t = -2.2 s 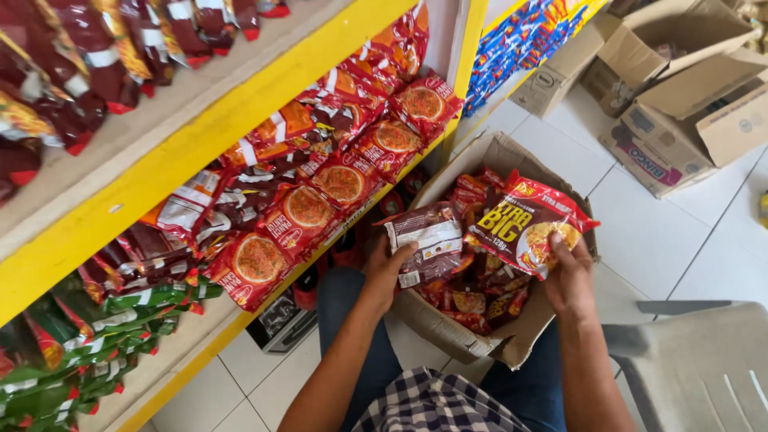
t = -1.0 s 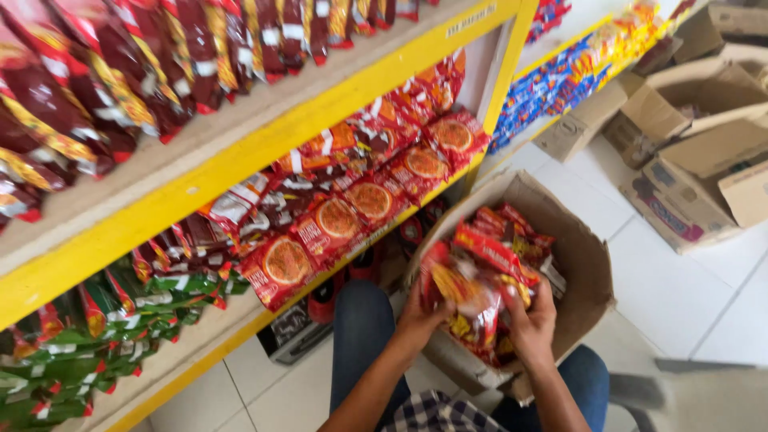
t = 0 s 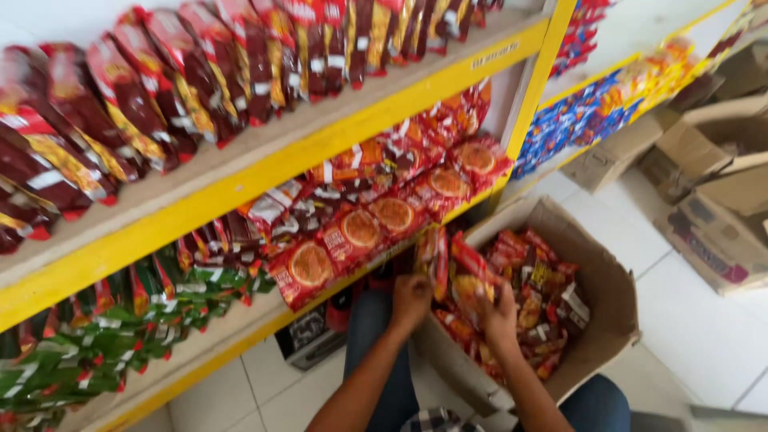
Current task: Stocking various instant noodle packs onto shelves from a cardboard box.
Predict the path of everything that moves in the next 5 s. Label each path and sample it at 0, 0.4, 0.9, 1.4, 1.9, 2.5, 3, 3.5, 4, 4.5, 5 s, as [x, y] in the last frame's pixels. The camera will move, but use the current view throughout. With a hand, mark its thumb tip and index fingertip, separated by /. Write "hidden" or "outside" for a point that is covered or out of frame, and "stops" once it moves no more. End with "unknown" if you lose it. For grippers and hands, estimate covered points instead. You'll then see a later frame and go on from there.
maroon Xtra Big noodle pack: [432, 259] [454, 266] [477, 292] [477, 215] outside outside outside hidden hidden hidden hidden
maroon Xtra Big noodle pack: [473, 274] [494, 304] [514, 313] [553, 240] outside outside outside hidden hidden hidden hidden
left hand: [429, 286]/[427, 283] [439, 295]/[435, 291] [458, 312]/[447, 317] [469, 246]/[465, 232] outside outside outside [487, 134]/[480, 126] [499, 321]/[488, 324] [499, 319]/[496, 320] [496, 324]/[491, 328]
right hand: [479, 289]/[483, 282] [508, 298]/[506, 288] [512, 323]/[513, 305] [570, 258]/[569, 252] outside outside outside [541, 218]/[535, 220] [537, 309]/[548, 314] [531, 329]/[542, 327] [515, 338]/[520, 338]

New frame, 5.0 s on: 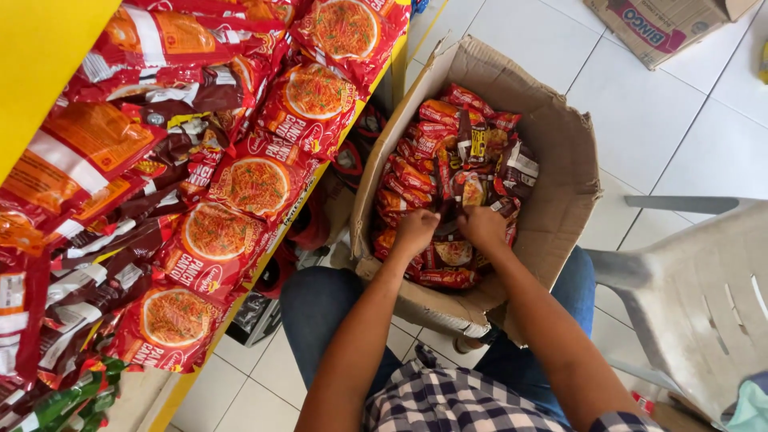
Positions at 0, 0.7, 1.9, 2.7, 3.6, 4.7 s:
maroon Xtra Big noodle pack: [446, 198] [427, 199] [390, 241] [313, 286] hidden hidden
maroon Xtra Big noodle pack: [482, 144] [492, 143] [441, 265] [364, 277] hidden hidden
left hand: [439, 217]/[436, 219] [424, 196]/[410, 207] [381, 255]/[400, 247] [337, 308]/[339, 280] unknown
right hand: [462, 218]/[466, 215] [497, 151]/[484, 160] [479, 259]/[459, 234] [443, 262]/[439, 256] unknown

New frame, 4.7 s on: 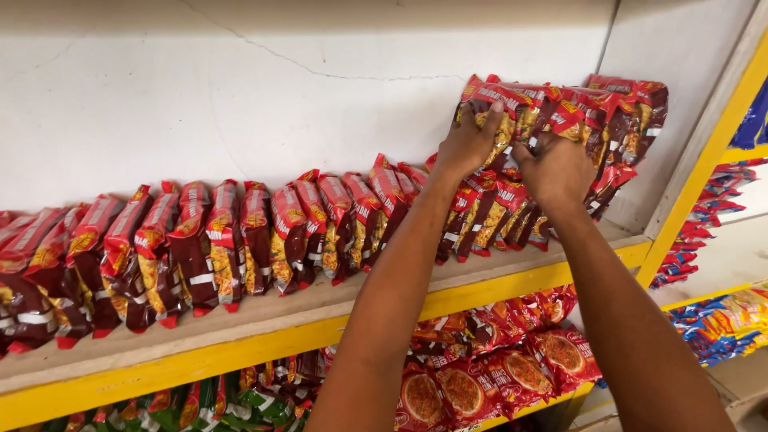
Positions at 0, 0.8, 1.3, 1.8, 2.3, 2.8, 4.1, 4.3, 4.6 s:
maroon Xtra Big noodle pack: [485, 118] [491, 126] [486, 125] hidden hidden hidden hidden hidden [455, 156]
maroon Xtra Big noodle pack: [532, 122] [540, 132] [534, 127] hidden hidden hidden hidden hidden [498, 155]
maroon Xtra Big noodle pack: hidden hidden hidden hidden outside outside outside outside [498, 317]
maroon Xtra Big noodle pack: hidden hidden hidden hidden hidden hidden outside outside [605, 370]
left hand: [503, 105]/[464, 102] [538, 137]/[496, 101] [535, 141]/[490, 100] [550, 309]/[538, 303] outside outside outside outside [481, 358]/[457, 310]
right hand: [514, 148]/[530, 150] [599, 113]/[589, 116] [560, 139]/[564, 145] outside outside outside outside outside [589, 394]/[603, 369]

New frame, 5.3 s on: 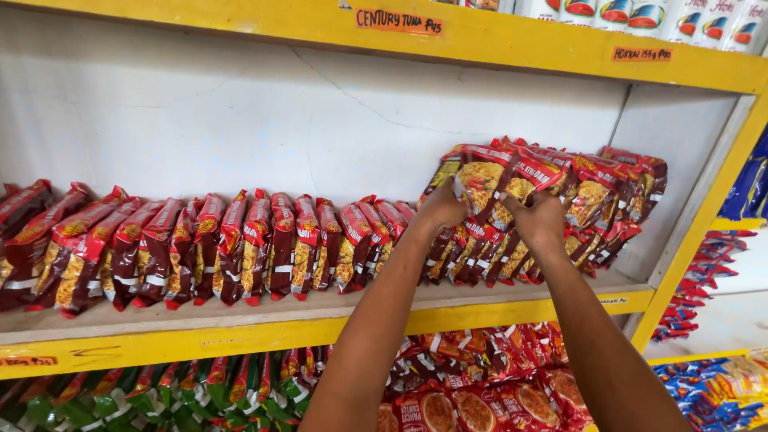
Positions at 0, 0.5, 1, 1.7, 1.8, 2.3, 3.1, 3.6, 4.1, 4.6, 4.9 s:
left hand: [464, 205]/[446, 182] [469, 191]/[453, 171] [500, 208]/[473, 172] [532, 359]/[531, 340] outside/[545, 427] outside outside outside outside outside outside
right hand: [507, 197]/[525, 215] [510, 190]/[534, 173] [516, 200]/[526, 183] [570, 409]/[564, 398] outside outside outside outside outside outside outside

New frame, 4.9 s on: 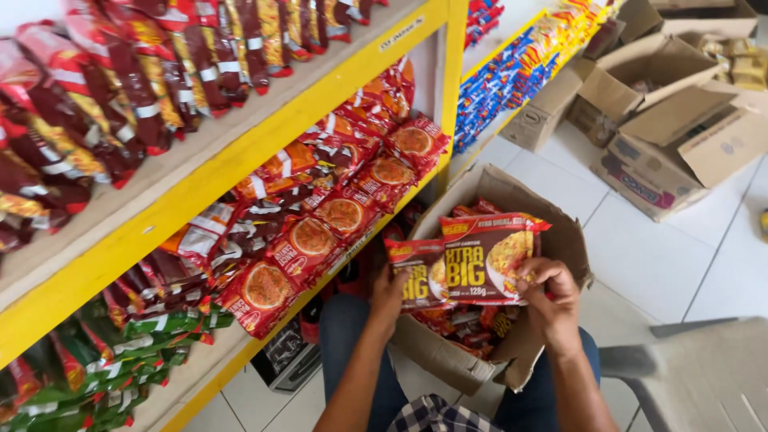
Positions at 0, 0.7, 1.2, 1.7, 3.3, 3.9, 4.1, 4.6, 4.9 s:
maroon Xtra Big noodle pack: [418, 274] [342, 244] outside outside hidden hidden hidden hidden hidden
maroon Xtra Big noodle pack: [490, 258] [430, 236] outside outside hidden hidden hidden hidden hidden
maroon Xtra Big noodle pack: hidden hidden hidden hidden hidden [497, 294] [502, 291] [479, 289] [466, 283]
left hand: [407, 268]/[407, 259] [365, 278]/[330, 205] outside outside unknown
right hand: [518, 286]/[535, 283] [451, 244]/[436, 212] outside outside [468, 221]/[465, 219] [485, 314]/[494, 317] [491, 311]/[493, 313] [496, 283]/[493, 288] [527, 281]/[556, 275]

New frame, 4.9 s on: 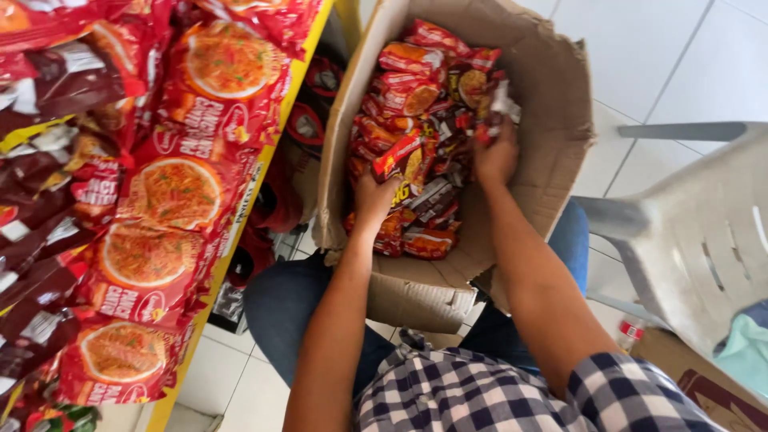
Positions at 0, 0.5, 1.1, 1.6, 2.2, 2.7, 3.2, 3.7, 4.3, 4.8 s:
maroon Xtra Big noodle pack: [402, 166] [411, 155] [405, 185] [424, 180] outside hidden hidden hidden hidden hidden
maroon Xtra Big noodle pack: [497, 110] [499, 117] [443, 197] [444, 171] [83, 159] hidden hidden hidden hidden hidden
left hand: [399, 176]/[386, 159] [397, 160]/[391, 150] [399, 167]/[413, 158] [423, 170]/[422, 156] outside unknown
right hand: [476, 132]/[509, 112] [534, 133]/[518, 121] [430, 165]/[431, 160] [471, 160]/[480, 128] [183, 173]/[136, 102] unknown

